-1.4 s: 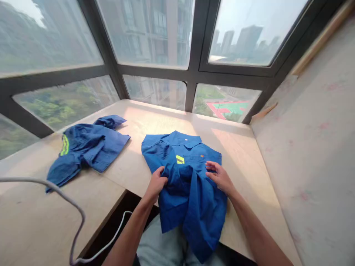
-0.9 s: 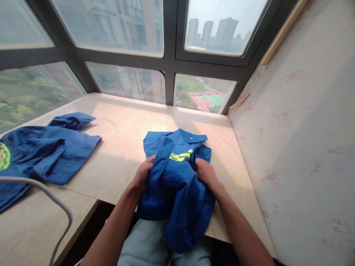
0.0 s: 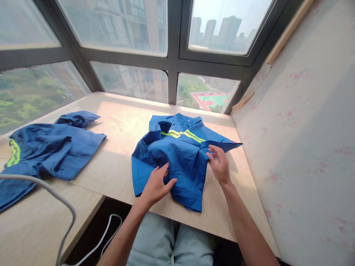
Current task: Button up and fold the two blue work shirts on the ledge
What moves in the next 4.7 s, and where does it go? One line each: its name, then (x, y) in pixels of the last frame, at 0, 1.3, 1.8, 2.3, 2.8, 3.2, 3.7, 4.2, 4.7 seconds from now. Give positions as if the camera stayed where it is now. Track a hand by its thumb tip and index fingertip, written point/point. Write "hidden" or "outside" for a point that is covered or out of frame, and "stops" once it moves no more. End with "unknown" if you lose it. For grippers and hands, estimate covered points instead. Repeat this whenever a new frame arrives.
blue work shirt with yellow stripes: (177, 155) (179, 166) (181, 163) (187, 153) (194, 150) stops
left hand: (174, 178)/(171, 163) (178, 218)/(177, 186) (171, 225)/(169, 180) (164, 185)/(172, 176) (171, 179)/(178, 171) (173, 176)/(179, 170) (175, 174)/(180, 170) (182, 173)/(184, 170) (180, 174)/(184, 174)
right hand: (208, 154)/(208, 146) (219, 157)/(214, 147) (195, 167)/(192, 169) (200, 162)/(195, 156) (180, 179)/(178, 170) (184, 174)/(178, 173) (182, 173)/(183, 176) (184, 171)/(185, 174) (186, 171)/(187, 175)

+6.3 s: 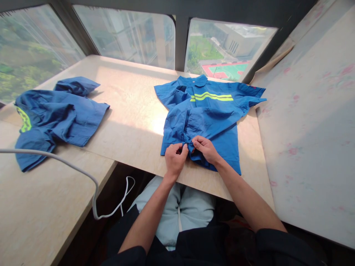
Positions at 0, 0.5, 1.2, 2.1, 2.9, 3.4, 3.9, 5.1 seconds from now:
blue work shirt with yellow stripes: (204, 121) (204, 121) (204, 123) (202, 122) (202, 123) (201, 123) (201, 125) (198, 131)
left hand: (185, 145)/(186, 150) (186, 145)/(186, 148) (164, 153)/(162, 161) (192, 138)/(193, 130) (189, 137)/(196, 135) (185, 135)/(189, 134) (190, 132)/(192, 124) (195, 139)/(195, 130)
right hand: (193, 142)/(193, 145) (194, 142)/(194, 145) (227, 124)/(224, 127) (196, 143)/(188, 135) (196, 136)/(195, 136) (203, 134)/(202, 133) (220, 130)/(217, 122) (199, 136)/(197, 137)

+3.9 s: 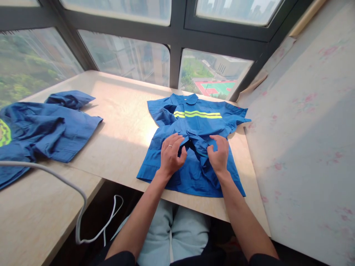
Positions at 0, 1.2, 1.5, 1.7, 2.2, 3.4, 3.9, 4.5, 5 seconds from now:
blue work shirt with yellow stripes: (193, 140) (191, 146) (191, 147) (191, 146) (191, 147) (187, 150) (184, 155) stops
left hand: (183, 148)/(185, 139) (188, 153)/(188, 145) (188, 150)/(191, 151) (186, 150)/(191, 150) (186, 150)/(188, 153) (176, 147)/(179, 151) (183, 147)/(181, 144) (181, 143)/(182, 148) (180, 141)/(183, 141)
right hand: (211, 145)/(208, 137) (192, 150)/(190, 152) (193, 149)/(192, 152) (192, 149)/(192, 152) (193, 148)/(191, 151) (212, 142)/(211, 145) (204, 148)/(201, 146) (183, 142)/(183, 145) (184, 141)/(185, 144)

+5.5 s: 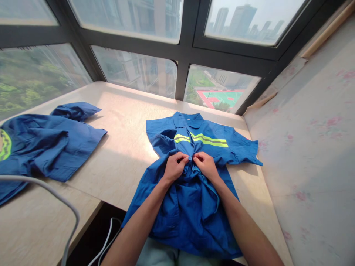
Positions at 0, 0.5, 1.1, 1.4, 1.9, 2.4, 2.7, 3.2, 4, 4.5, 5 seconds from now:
left hand: (188, 157)/(189, 160) (170, 153)/(170, 161) (190, 157)/(190, 155) (188, 155)/(191, 156) (188, 153)/(192, 154) (185, 152)/(190, 153) (184, 148)/(186, 149) (185, 152)/(180, 148) (182, 150)/(187, 149) (188, 151)/(190, 150) (188, 149)/(190, 148)
right hand: (194, 157)/(194, 160) (211, 158)/(214, 161) (209, 166)/(215, 167) (204, 156)/(199, 151) (193, 151)/(193, 154) (192, 152)/(193, 155) (193, 153)/(195, 156) (215, 148)/(216, 150) (198, 151)/(191, 147) (191, 149)/(188, 150) (194, 147)/(194, 151)

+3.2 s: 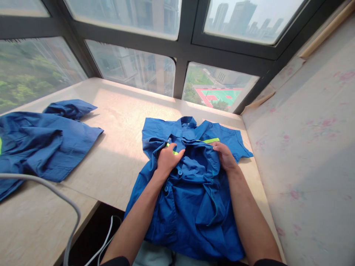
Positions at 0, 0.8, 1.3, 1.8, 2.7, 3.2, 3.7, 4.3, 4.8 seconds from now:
blue work shirt with yellow stripes: (189, 180) (189, 180) (189, 181) (189, 181) (189, 182) (189, 185) (187, 184) hidden (39, 144)
left hand: (183, 151)/(178, 147) (180, 149)/(184, 148) (186, 150)/(188, 149) (186, 148)/(187, 147) (168, 141)/(171, 143) (179, 157)/(170, 146) (147, 153)/(150, 151) unknown
right hand: (212, 148)/(214, 149) (196, 150)/(189, 146) (189, 148)/(186, 149) (192, 146)/(192, 150) (213, 138)/(211, 142) (241, 142)/(242, 141) (237, 135)/(245, 131) unknown

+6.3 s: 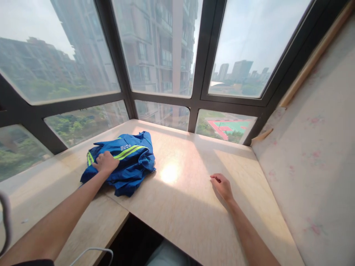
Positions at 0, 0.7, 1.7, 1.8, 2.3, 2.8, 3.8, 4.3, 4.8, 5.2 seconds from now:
blue work shirt with yellow stripes: hidden (126, 160) (126, 160) (126, 160) (126, 160) (126, 160) (127, 153) (161, 170) (210, 194) (201, 214)
right hand: (212, 177)/(212, 178) (228, 190)/(228, 188) (239, 189)/(241, 187) (239, 189)/(241, 188) (237, 190)/(239, 188) (235, 191)/(237, 188) (234, 191)/(235, 188) (232, 190)/(232, 186) (244, 188)/(243, 186) (268, 195)/(255, 186)

